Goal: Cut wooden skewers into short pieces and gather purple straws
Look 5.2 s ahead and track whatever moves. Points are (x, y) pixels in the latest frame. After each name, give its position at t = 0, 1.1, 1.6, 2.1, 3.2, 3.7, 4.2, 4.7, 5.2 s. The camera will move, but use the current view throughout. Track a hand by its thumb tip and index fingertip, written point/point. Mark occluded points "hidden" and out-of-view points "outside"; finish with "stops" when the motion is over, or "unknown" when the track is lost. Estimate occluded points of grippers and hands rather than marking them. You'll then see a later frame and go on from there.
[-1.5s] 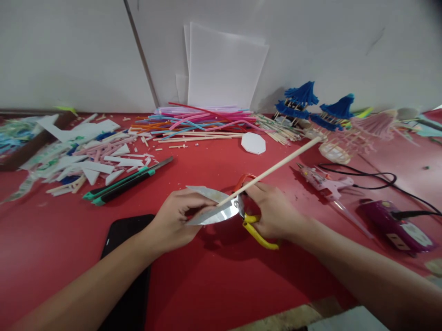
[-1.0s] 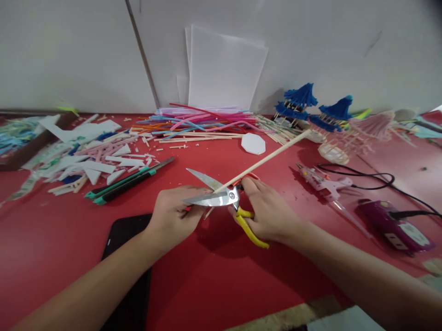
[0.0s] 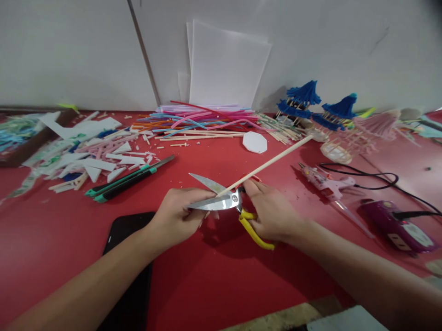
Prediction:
scissors with red and yellow handles: (236, 200) (243, 170) stops
long wooden skewer: (261, 168) (234, 167) (254, 197) stops
left hand: (200, 208)/(217, 217) (205, 191)/(206, 186) (213, 206)/(221, 201) (212, 207)/(220, 203) (214, 206)/(219, 202) (215, 202)/(218, 198) (217, 203)/(217, 197) (216, 204)/(221, 202) (217, 207)/(225, 209)
right hand: (244, 211)/(243, 199) (259, 190)/(254, 192) (236, 202)/(233, 208) (235, 203)/(233, 208) (231, 202)/(232, 209) (229, 198)/(228, 205) (229, 198)/(228, 205) (234, 202)/(233, 207) (235, 207)/(235, 211)

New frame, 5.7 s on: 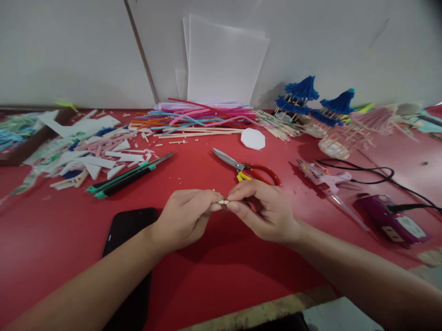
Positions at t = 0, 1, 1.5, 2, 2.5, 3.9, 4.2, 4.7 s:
long wooden skewer: (247, 198) (262, 194) (254, 210) (250, 218) (244, 215) (228, 167) (216, 143) (209, 159)
short wooden skewer piece: hidden (203, 183) (222, 196) (221, 199) (223, 202) (197, 178) (200, 176) (201, 179)
left hand: (215, 204)/(219, 210) (201, 188)/(208, 189) (213, 200)/(217, 205) (216, 202)/(218, 205) (219, 210)/(220, 211) (200, 175)/(200, 173) (202, 179)/(200, 175) (201, 181)/(202, 180)
right hand: (230, 206)/(230, 205) (244, 190)/(244, 192) (234, 205)/(227, 195) (234, 204)/(228, 204) (235, 203)/(231, 208) (212, 141)/(199, 137) (213, 161)/(207, 164) (210, 177)/(202, 170)

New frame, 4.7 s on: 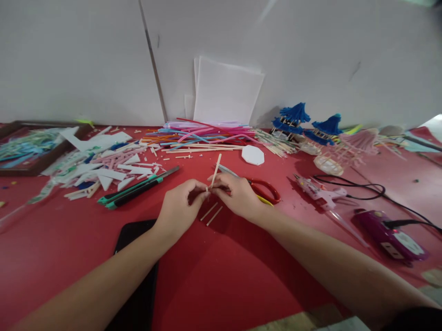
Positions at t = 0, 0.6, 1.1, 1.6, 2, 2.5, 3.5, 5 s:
scissors with red and yellow handles: (249, 183) (249, 183) (249, 183) (249, 183) (243, 182) (256, 182) (242, 191) (241, 192)
long wooden skewer: (215, 173) (208, 179) (204, 181) (213, 186) (207, 182) (211, 183) (214, 189) (215, 186)
left hand: (208, 194)/(208, 192) (209, 193)/(205, 189) (210, 192)/(208, 191) (212, 196)/(211, 196) (214, 195)/(211, 196) (214, 198)/(214, 198) stops
right hand: (216, 190)/(208, 183) (216, 198)/(206, 197) (211, 198)/(209, 201) (220, 193)/(219, 193) (263, 198)/(263, 197) (258, 192)/(267, 180) (249, 203)/(253, 186) (248, 198)/(253, 191)

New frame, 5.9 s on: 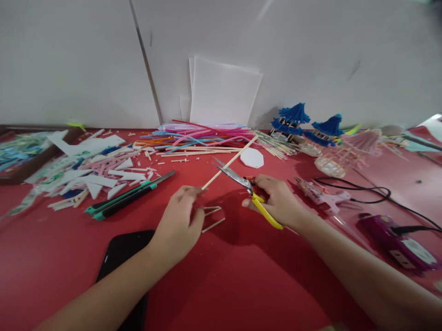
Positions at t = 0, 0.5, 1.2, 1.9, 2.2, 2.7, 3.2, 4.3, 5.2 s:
scissors with red and yellow handles: (248, 186) (237, 201) (237, 209) (237, 207) (236, 209) (239, 211) (237, 217) (251, 187) (248, 188)
long wooden skewer: (229, 164) (221, 184) (231, 193) (233, 191) (237, 195) (241, 198) hidden hidden hidden
short wooden skewer piece: hidden hidden hidden hidden hidden hidden hidden (207, 209) (191, 196)
left hand: (199, 205)/(207, 193) (203, 203)/(205, 200) (212, 218)/(215, 214) (212, 213)/(212, 218) (213, 218)/(216, 217) (213, 220)/(218, 219) (222, 234)/(234, 235) (208, 202)/(211, 203) (192, 184)/(196, 183)
right hand: (240, 201)/(261, 198) (234, 213)/(246, 203) (249, 216)/(246, 211) (244, 217)/(242, 206) (244, 219)/(242, 207) (246, 219)/(243, 209) (245, 218)/(249, 218) (256, 197)/(259, 200) (253, 198)/(258, 200)

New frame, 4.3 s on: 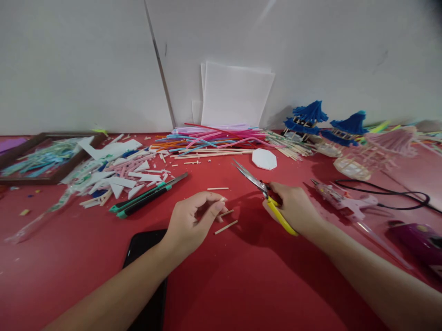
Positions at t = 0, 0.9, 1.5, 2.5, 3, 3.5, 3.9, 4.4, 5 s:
short wooden skewer piece: (221, 211) (205, 197) (207, 196) hidden hidden hidden hidden hidden hidden
left hand: (221, 203)/(225, 204) (206, 185)/(210, 184) (209, 188)/(207, 187) (215, 203)/(218, 205) (216, 202)/(218, 203) (216, 202)/(218, 202) (216, 200)/(219, 202) (217, 199)/(219, 202) (214, 201)/(219, 196)
right hand: (269, 199)/(273, 202) (267, 200)/(272, 202) (268, 195)/(276, 195) (277, 151)/(278, 146) (295, 151)/(310, 154) (309, 150)/(307, 151) (291, 147)/(292, 144) (310, 145)/(313, 149) (276, 128)/(272, 126)

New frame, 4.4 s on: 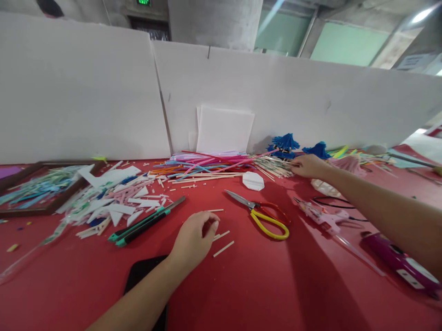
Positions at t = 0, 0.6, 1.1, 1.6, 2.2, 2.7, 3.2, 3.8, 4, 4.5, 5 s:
short wooden skewer piece: hidden hidden (216, 226) (215, 237) (209, 240) (208, 241) (217, 237) (214, 221) (213, 221) (214, 221) (214, 225)
long pointed wooden skewer: hidden (260, 140) (227, 192) (241, 193) (190, 204) (173, 188) (203, 195) (210, 193) stops
left hand: (215, 221)/(218, 224) (213, 223)/(218, 218) (217, 214)/(218, 213) (223, 226)/(220, 220) (204, 209)/(204, 206) (193, 204)/(190, 200) (211, 217)/(213, 213) (213, 216)/(217, 216) (213, 216)/(217, 215) (215, 221)/(215, 219) (217, 223)/(216, 224)
right hand: (290, 169)/(293, 172) (261, 156)/(258, 154) (227, 209)/(221, 196) (234, 202)/(229, 202) (226, 215)/(223, 219) (214, 240)/(213, 237) (227, 234)/(219, 240) (218, 224)/(211, 225) (218, 225)/(211, 227) (218, 225)/(214, 228) (248, 212)/(245, 208)

